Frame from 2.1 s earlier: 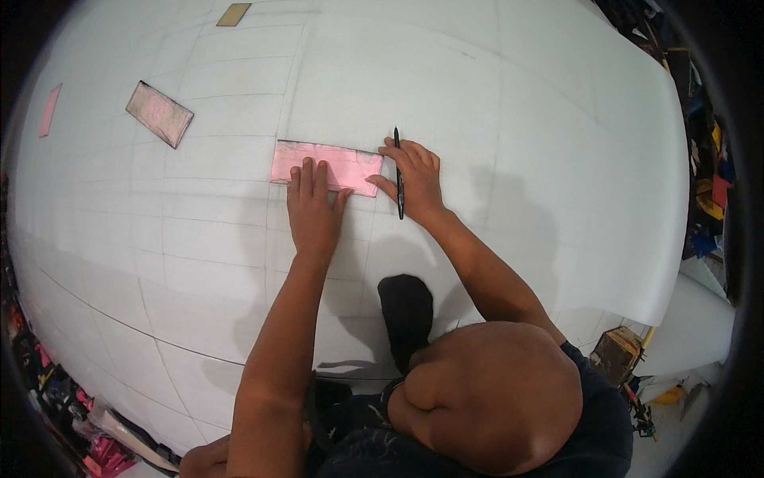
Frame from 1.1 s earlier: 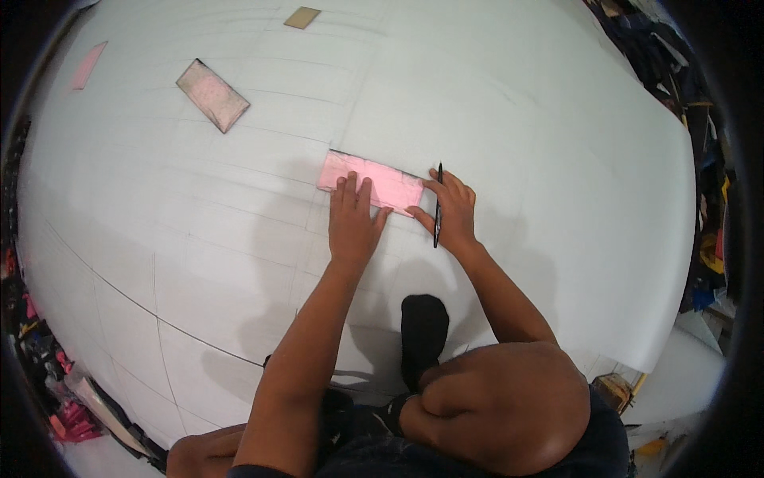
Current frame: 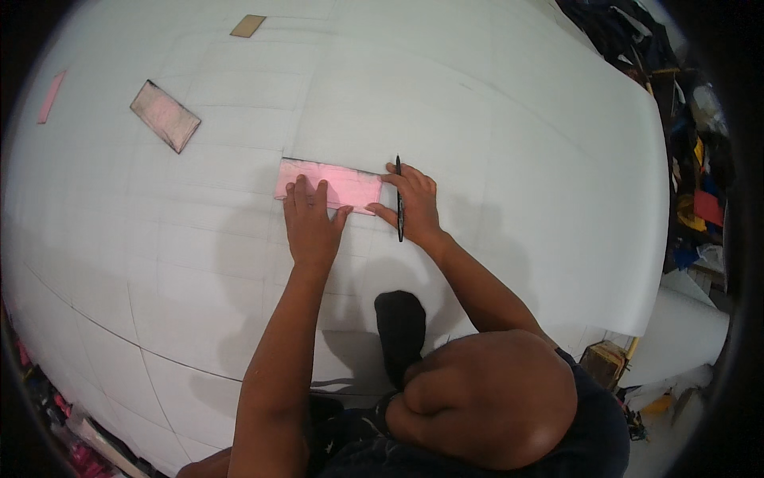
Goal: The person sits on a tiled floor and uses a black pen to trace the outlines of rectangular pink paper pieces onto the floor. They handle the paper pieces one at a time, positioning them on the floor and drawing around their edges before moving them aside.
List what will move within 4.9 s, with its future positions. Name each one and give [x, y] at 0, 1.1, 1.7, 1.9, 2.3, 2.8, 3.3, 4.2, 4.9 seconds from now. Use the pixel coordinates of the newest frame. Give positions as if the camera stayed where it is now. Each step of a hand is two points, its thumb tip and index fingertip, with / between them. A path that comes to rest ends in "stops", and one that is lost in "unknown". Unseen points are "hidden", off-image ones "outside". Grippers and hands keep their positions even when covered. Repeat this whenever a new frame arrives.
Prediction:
black pen: [400, 198] [331, 150] [327, 165] [379, 176] [408, 184] [378, 230] [405, 192] [313, 147] [415, 184]
left hand: [347, 208]/[321, 181] [352, 208]/[313, 170] stops
right hand: [371, 207]/[384, 177] [312, 154]/[306, 146] [317, 168]/[312, 164] [361, 177]/[356, 171] [390, 186]/[388, 176] [379, 220]/[378, 207] [385, 206]/[384, 201] [300, 156]/[298, 155] [397, 185]/[394, 177]

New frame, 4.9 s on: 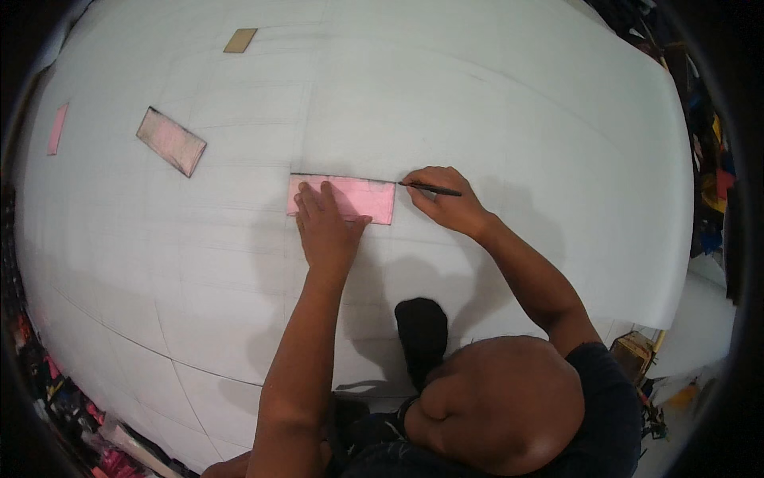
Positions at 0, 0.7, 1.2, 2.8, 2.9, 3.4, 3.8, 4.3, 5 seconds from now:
bright pink rectangular paper template: [341, 198] [350, 155] stops
black pen: [430, 189] [417, 168] [414, 172] [422, 171] [420, 170] [418, 172] [380, 126] [331, 119] [433, 143]
left hand: [365, 218]/[322, 182] [372, 174]/[327, 145] [367, 177]/[325, 149] [374, 178]/[334, 151] [375, 179]/[333, 152] [375, 180]/[333, 144] [377, 181]/[330, 141] [378, 178]/[323, 140] [376, 178]/[322, 144]
right hand: [411, 191]/[407, 183] [398, 169]/[401, 144] [393, 176]/[398, 149] [397, 175]/[401, 147] [395, 176]/[399, 147] [395, 177]/[398, 147] [360, 117]/[357, 101] [313, 130]/[312, 128] [412, 145]/[409, 142]

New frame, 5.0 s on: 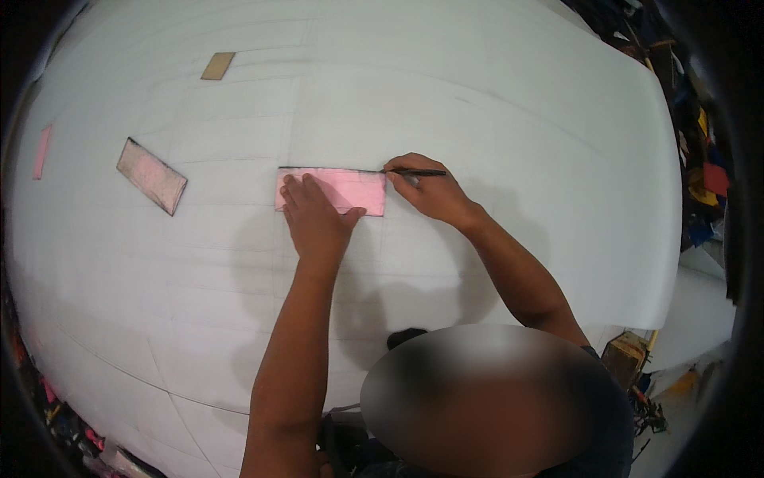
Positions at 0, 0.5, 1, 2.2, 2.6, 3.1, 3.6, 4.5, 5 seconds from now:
bright pink rectangular paper template: [331, 191] [331, 191] [329, 191] [330, 189] [330, 189] [330, 189] [332, 150] [328, 139] [328, 139]
black pen: [415, 172] [363, 148] [302, 159] [388, 250] [407, 193] [409, 147] [439, 159] [443, 167] [443, 157]
left hand: [358, 209]/[302, 177] [360, 210]/[303, 174] [361, 210]/[301, 172] [354, 211]/[297, 174] [352, 213]/[299, 175] [352, 212]/[298, 176] [363, 169]/[311, 142] [354, 334]/[312, 322] [370, 331]/[302, 317]
right hand: [394, 176]/[391, 172] [338, 160]/[338, 151] [290, 170]/[287, 164] [388, 238]/[381, 226] [390, 212]/[388, 206] [393, 162]/[393, 159] [425, 149]/[425, 135] [431, 162]/[429, 143] [432, 148]/[428, 135]

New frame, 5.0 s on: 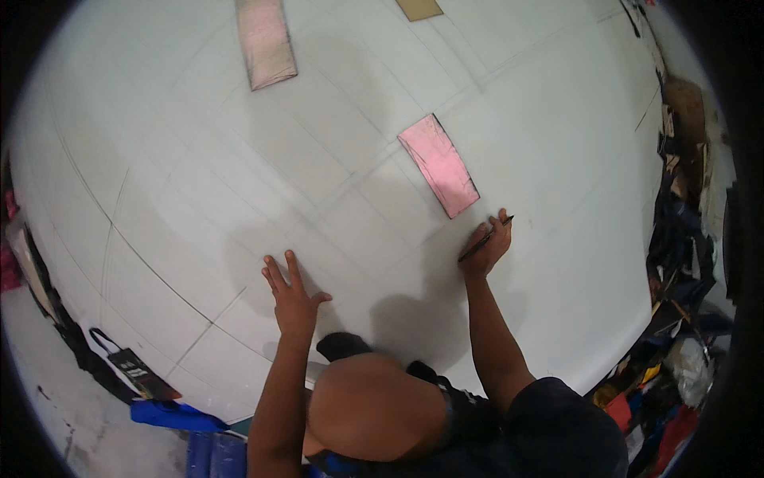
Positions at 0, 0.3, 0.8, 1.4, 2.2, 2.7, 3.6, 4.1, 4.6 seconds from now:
black pen: [485, 240] [490, 225] [540, 206] [502, 168] [464, 180] [459, 175] stops
left hand: [327, 299]/[288, 251] [331, 287]/[290, 235] unknown
right hand: [484, 227]/[492, 216] [486, 216]/[496, 205] [525, 206]/[531, 198] [487, 171]/[485, 154] [457, 196]/[441, 176] [451, 190]/[435, 168] [449, 194]/[435, 159] stops

